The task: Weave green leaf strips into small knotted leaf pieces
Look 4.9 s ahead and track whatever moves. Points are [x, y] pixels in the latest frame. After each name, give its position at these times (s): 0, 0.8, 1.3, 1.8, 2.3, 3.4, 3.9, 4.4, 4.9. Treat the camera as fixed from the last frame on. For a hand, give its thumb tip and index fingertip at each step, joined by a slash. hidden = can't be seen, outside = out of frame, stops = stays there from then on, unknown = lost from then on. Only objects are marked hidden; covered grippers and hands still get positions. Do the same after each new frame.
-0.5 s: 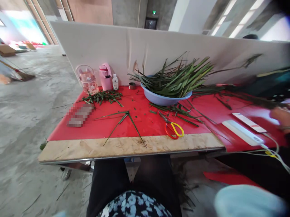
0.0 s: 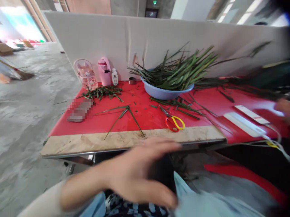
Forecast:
knotted green leaf piece with long tails: [127, 109] [131, 106] [133, 100] [131, 106] [130, 107] [131, 107] [130, 107] [132, 108] [130, 110]

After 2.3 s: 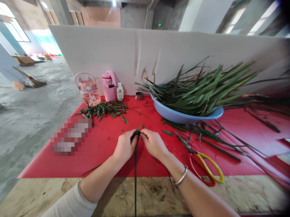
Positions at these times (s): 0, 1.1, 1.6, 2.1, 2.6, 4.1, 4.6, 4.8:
knotted green leaf piece with long tails: [137, 134] [138, 135] [137, 135] [139, 136] [136, 138] [141, 129] [139, 133] [139, 132]
right hand: [142, 133]/[141, 137] [142, 135]/[139, 137] [140, 136]/[140, 140] [142, 135]/[141, 139] [138, 138]/[136, 139] [142, 131]/[143, 132] [140, 134]/[139, 137] [140, 134]/[139, 138]

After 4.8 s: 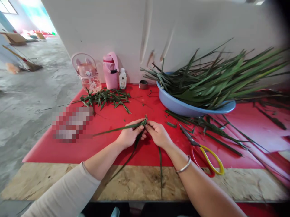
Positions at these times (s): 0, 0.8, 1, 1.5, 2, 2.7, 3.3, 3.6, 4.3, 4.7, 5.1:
knotted green leaf piece with long tails: [143, 124] [141, 124] [135, 120] [143, 122] [144, 125] [142, 125] [141, 125] [140, 126] [156, 121] [144, 126] [143, 125]
left hand: [145, 126]/[145, 120] [144, 125]/[142, 123] [139, 123]/[136, 122] [140, 125]/[139, 114] [145, 125]/[142, 118] [143, 127]/[142, 119] [143, 125]/[140, 121] [141, 124]/[139, 119] [143, 123]/[138, 120] [148, 130]/[148, 124] [145, 125]/[144, 120]
right hand: [144, 125]/[143, 129] [145, 125]/[142, 127] [149, 121]/[147, 122] [147, 124]/[146, 129] [148, 125]/[145, 128] [146, 125]/[143, 127] [144, 126]/[143, 129] [143, 128]/[141, 128] [159, 119]/[155, 119] [144, 126]/[144, 128] [147, 126]/[142, 126]

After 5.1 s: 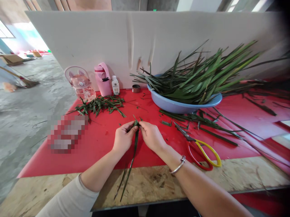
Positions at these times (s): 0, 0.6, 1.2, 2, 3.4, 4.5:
knotted green leaf piece with long tails: [136, 126] [136, 127] [137, 127] [137, 126] [138, 130] [149, 118]
left hand: [138, 126]/[137, 121] [137, 126]/[137, 122] [136, 127]/[137, 124] [135, 126]/[135, 126] [135, 128]/[137, 129] [123, 121]/[127, 120]
right hand: [141, 126]/[137, 128] [138, 125]/[135, 128] [139, 124]/[136, 125] [140, 125]/[136, 126] [141, 127]/[137, 128] [151, 117]/[147, 113]

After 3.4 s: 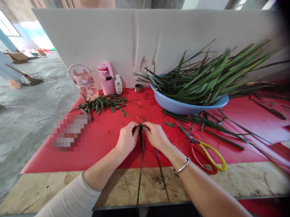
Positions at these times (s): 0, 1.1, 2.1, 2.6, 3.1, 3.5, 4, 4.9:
knotted green leaf piece with long tails: [140, 129] [153, 117] [142, 131] stops
short folded green leaf strip: [224, 140] [224, 140] [224, 140] [224, 140] [222, 136] [203, 128] [138, 128] [144, 135]
left hand: [138, 127]/[140, 128] [126, 119]/[130, 119] [137, 128]/[139, 126] [139, 130]/[141, 128] [139, 130]/[139, 128] [139, 129]/[139, 126] [138, 124]/[139, 124] [134, 123]/[134, 121]
right hand: [144, 127]/[139, 128] [155, 116]/[150, 113] [184, 120]/[179, 120] [211, 150]/[203, 143] [229, 138]/[223, 138] [209, 132]/[208, 135] [139, 130]/[140, 132] [140, 131]/[143, 135]

